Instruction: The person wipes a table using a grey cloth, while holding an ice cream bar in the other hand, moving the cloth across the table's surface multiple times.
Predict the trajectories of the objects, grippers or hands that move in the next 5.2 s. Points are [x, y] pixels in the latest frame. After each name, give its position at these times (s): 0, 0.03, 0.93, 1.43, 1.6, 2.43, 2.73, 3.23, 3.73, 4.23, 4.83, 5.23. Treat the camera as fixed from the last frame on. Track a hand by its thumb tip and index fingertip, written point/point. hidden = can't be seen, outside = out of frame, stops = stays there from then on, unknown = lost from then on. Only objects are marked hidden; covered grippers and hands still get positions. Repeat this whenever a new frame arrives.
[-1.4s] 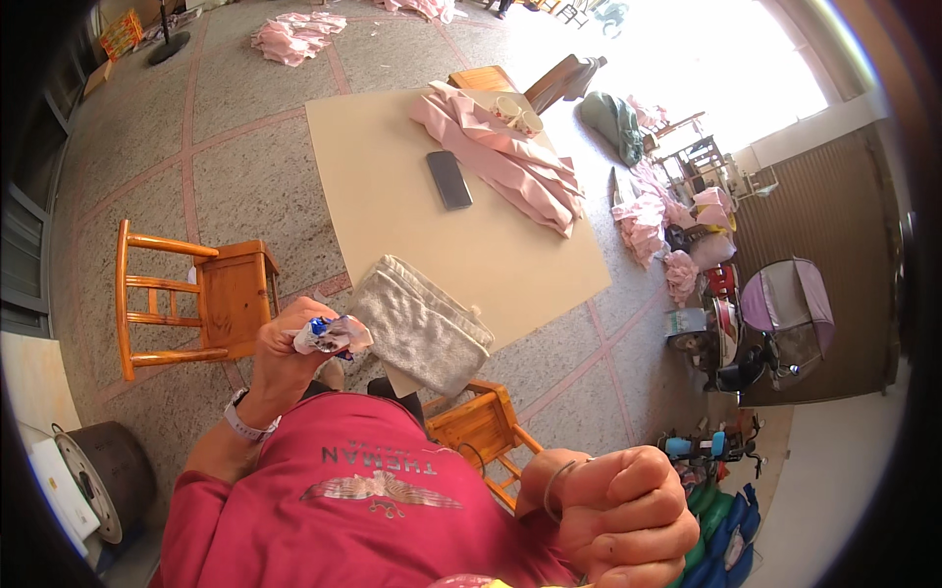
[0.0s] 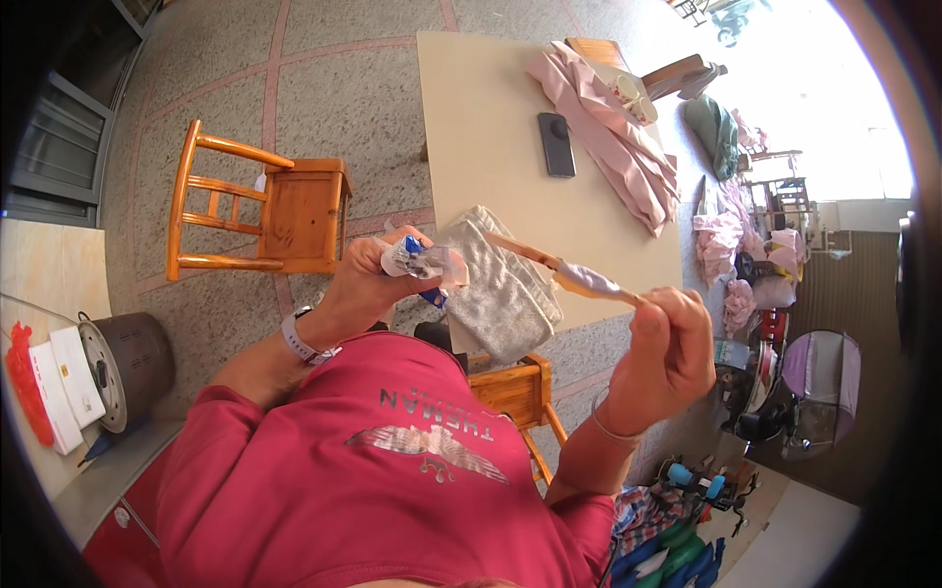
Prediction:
grey cloth: [497, 294] [497, 294] [497, 294] [497, 294] [497, 294] [497, 294] [497, 294] [490, 278] [493, 280] [494, 278] [467, 189] [464, 150]
ice cream bar on a wooden stick: [577, 275] [572, 270] [526, 252] [480, 260] [468, 259] [432, 259] [457, 493] [542, 441] [625, 373] [689, 304] [409, 88] [382, 103]
blue and white ice cream wrapper: [424, 266] [422, 265] [370, 222] [371, 262] [365, 265] [331, 280] [309, 429] [466, 458] [609, 378] [570, 191] [340, 74] [337, 90]
left hand: [436, 281]/[442, 270] [434, 280]/[440, 270] [401, 225]/[391, 169] [390, 247]/[399, 213] [389, 249]/[396, 228] [360, 265]/[357, 250] [328, 432]/[332, 456] [474, 513]/[500, 533] [620, 443]/[657, 445] [584, 237]/[611, 235] [358, 80]/[354, 69] [347, 102]/[353, 86]
right hand: [639, 301]/[647, 305] [635, 291]/[641, 298] [600, 266]/[589, 283] [551, 257]/[544, 274] [532, 250]/[526, 270] [535, 232]/[505, 244] [521, 273]/[519, 263] [481, 307]/[495, 273] [474, 295]/[489, 266] [470, 295]/[493, 266] [439, 205]/[468, 181] [430, 157]/[455, 134]

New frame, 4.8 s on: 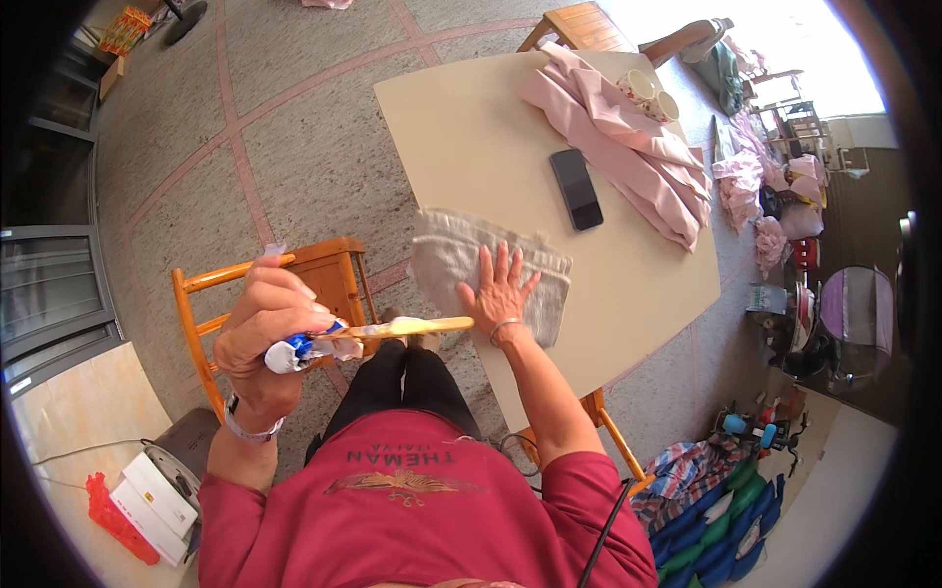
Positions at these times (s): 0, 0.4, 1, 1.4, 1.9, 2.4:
grey cloth: [489, 276] [482, 229] [563, 337] [555, 335] [510, 249] [453, 95]
ice cream bar on a wooden stick: [405, 326] [372, 300] [496, 273] [447, 230] [405, 92] [319, 15]
blue and white ice cream wrapper: [312, 347] [315, 327] [428, 303] [380, 262] [349, 90] [277, 12]
left hand: [338, 343]/[324, 329] [334, 327]/[330, 309] [444, 302]/[443, 287] [392, 260]/[391, 243] [358, 96]/[367, 90] [283, 17]/[290, 13]
right hand: [461, 287]/[486, 250] [437, 236]/[457, 200] [538, 341]/[566, 320] [524, 338]/[553, 315] [487, 276]/[525, 258] [460, 141]/[496, 123]

